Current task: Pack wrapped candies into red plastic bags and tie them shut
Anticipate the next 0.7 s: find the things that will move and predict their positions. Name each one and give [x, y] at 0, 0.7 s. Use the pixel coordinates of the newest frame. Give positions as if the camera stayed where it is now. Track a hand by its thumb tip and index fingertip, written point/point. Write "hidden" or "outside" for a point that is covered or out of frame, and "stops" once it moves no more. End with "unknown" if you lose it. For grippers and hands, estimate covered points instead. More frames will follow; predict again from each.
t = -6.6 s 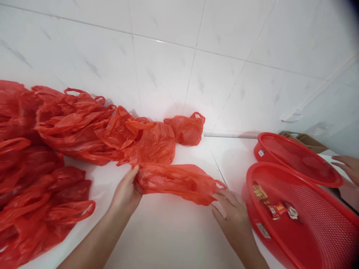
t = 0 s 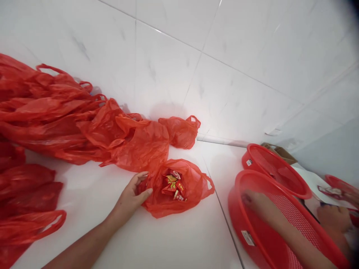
red and white wrapped candy: [247, 198] [178, 187]
right hand: [246, 192]/[250, 199] [193, 190]/[191, 174]

